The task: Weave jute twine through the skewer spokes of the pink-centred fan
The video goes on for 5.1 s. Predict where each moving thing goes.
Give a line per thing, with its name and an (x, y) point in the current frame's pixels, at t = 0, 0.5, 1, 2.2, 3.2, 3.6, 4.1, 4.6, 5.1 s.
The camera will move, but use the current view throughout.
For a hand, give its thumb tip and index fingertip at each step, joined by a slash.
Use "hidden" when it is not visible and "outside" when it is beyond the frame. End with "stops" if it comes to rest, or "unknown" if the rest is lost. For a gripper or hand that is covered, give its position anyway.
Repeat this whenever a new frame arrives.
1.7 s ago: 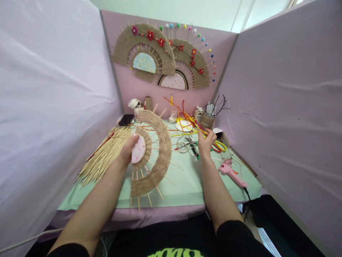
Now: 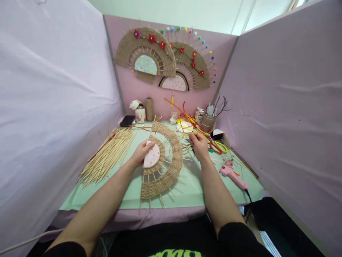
pink-centred woven jute fan: (161, 160) (161, 157) (160, 154) (156, 148) (161, 147) (158, 143) (152, 137) (150, 136) (149, 135)
red tassel: hidden hidden hidden hidden (143, 169) (146, 164) (146, 161) stops
left hand: (156, 143)/(153, 146) (152, 140)/(150, 144) (150, 138)/(147, 142) (145, 135)/(143, 140) (153, 146)/(154, 147) (152, 144)/(153, 143) (149, 140)/(149, 141) (147, 139)/(147, 139) (146, 138)/(146, 138)
right hand: (191, 134)/(189, 135) (192, 133)/(182, 138) (191, 134)/(181, 140) (186, 138)/(180, 140) (186, 136)/(183, 138) (191, 133)/(183, 139) (192, 134)/(187, 136) (191, 134)/(182, 136) (185, 137)/(181, 137)

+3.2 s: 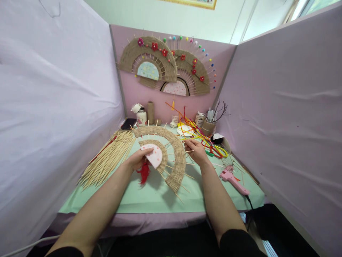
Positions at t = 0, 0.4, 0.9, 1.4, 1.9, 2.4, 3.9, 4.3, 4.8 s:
pink-centred woven jute fan: (161, 151) (158, 146) (152, 141) (151, 139) (150, 138) (146, 135) (141, 132) (137, 130) (135, 130)
jute twine: (187, 150) (187, 149) (188, 149) (186, 149) (185, 150) (185, 151) (185, 154) (183, 150) (180, 154)
red tassel: (144, 172) (146, 168) (146, 164) (146, 163) (147, 164) (146, 161) (145, 159) (144, 157) (143, 156)
left hand: (154, 150)/(155, 150) (153, 147)/(153, 146) (150, 144)/(149, 144) (148, 142)/(148, 142) (147, 142)/(147, 142) (145, 140)/(144, 140) (140, 137)/(140, 137) (138, 137)/(137, 136) (135, 136)/(134, 135)
right hand: (186, 140)/(183, 142) (191, 137)/(184, 143) (193, 138)/(187, 140) (191, 138)/(183, 140) (186, 141)/(182, 141) (185, 141)/(181, 143) (186, 141)/(178, 142) (184, 141)/(181, 145) (176, 148)/(174, 147)

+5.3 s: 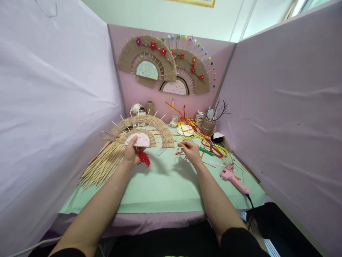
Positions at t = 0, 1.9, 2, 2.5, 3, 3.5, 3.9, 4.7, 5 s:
pink-centred woven jute fan: (142, 131) hidden hidden (152, 142) (151, 142) (152, 145) (153, 147) (158, 155) (158, 159)
jute twine: (181, 152) (185, 145) (176, 149) (180, 158) (184, 152) (186, 151) (184, 154) (189, 153) (188, 153)
red tassel: (143, 158) hidden hidden (141, 165) (142, 163) (141, 165) (140, 166) (139, 170) (139, 171)
right hand: (179, 144)/(179, 147) (190, 145)/(196, 138) (181, 159)/(183, 144) (178, 156)/(174, 155) (183, 143)/(184, 144) (186, 142)/(187, 143) (182, 145)/(182, 147) (187, 141)/(187, 141) (185, 143)/(186, 144)

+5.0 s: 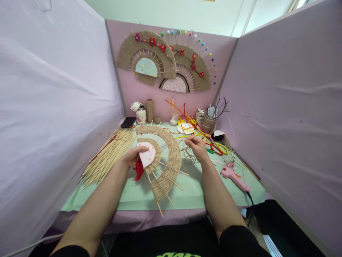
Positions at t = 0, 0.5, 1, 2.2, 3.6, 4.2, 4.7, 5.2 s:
pink-centred woven jute fan: (158, 157) (159, 156) (157, 154) (160, 168) (158, 178) (158, 180) (131, 166) (101, 151)
jute twine: (188, 151) (187, 154) (187, 155) (185, 150) (187, 142) (184, 143) (170, 152) (198, 141)
red tassel: (139, 169) (139, 169) (141, 165) (138, 164) hidden hidden hidden (123, 162)
left hand: (148, 150)/(150, 150) (147, 144)/(148, 148) (149, 142)/(149, 144) (153, 151)/(151, 156) (156, 157)/(157, 161) (155, 158)/(158, 161) unknown
right hand: (185, 141)/(186, 142) (179, 144)/(180, 147) (182, 143)/(180, 145) (180, 143)/(179, 145) (189, 137)/(187, 136) (182, 141)/(181, 140) (172, 155)/(171, 152) (207, 135)/(204, 137)

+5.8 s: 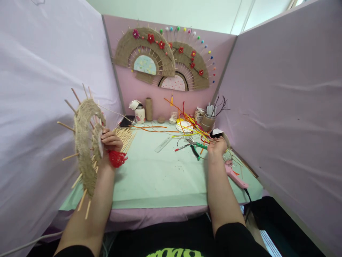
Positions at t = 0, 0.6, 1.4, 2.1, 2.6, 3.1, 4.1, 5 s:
pink-centred woven jute fan: (90, 144) (154, 168) (159, 179) (159, 189) (160, 190) (161, 193) (162, 191) (166, 195)
jute twine: (206, 143) (189, 143) (181, 142) (178, 141) stops
red tassel: (117, 158) hidden hidden (141, 173) (141, 178) (142, 180) (142, 179) (143, 183)
left hand: (105, 131)/(103, 133) (148, 149)/(149, 154) (155, 159)/(153, 165) (157, 168)/(156, 172) (159, 170)/(158, 173) (163, 172)/(162, 174) (162, 170)/(160, 173) (168, 175)/(167, 177)
right hand: (216, 137)/(219, 137) (195, 133)/(193, 128) (177, 143)/(178, 145) (179, 140)/(178, 140) (182, 138)/(180, 137) (181, 138)/(180, 137) (175, 141)/(177, 143) (178, 139)/(178, 140)

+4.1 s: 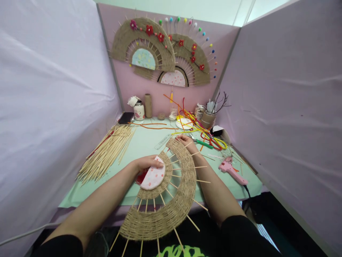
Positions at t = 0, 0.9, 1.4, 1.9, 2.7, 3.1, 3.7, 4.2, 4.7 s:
pink-centred woven jute fan: (162, 188) (166, 192) (165, 191) (164, 189) (163, 181) (162, 180) (162, 175) (164, 172) (166, 167)
jute twine: (178, 138) (179, 138) (181, 136) (179, 138) (178, 137) (179, 138) (187, 141) stops
left hand: (162, 167)/(160, 170) (168, 172)/(167, 174) (167, 170)/(165, 172) (164, 169)/(163, 170) (163, 163)/(163, 163) (163, 164)/(162, 165) (162, 158)/(160, 159) (162, 156)/(159, 158) (161, 153)/(160, 153)
right hand: (175, 137)/(177, 140) (178, 136)/(178, 137) (182, 135)/(181, 135) (179, 138)/(178, 136) (179, 139)/(178, 139) (182, 138)/(179, 138) (187, 133)/(187, 135) (191, 130)/(183, 135) (192, 130)/(181, 138)

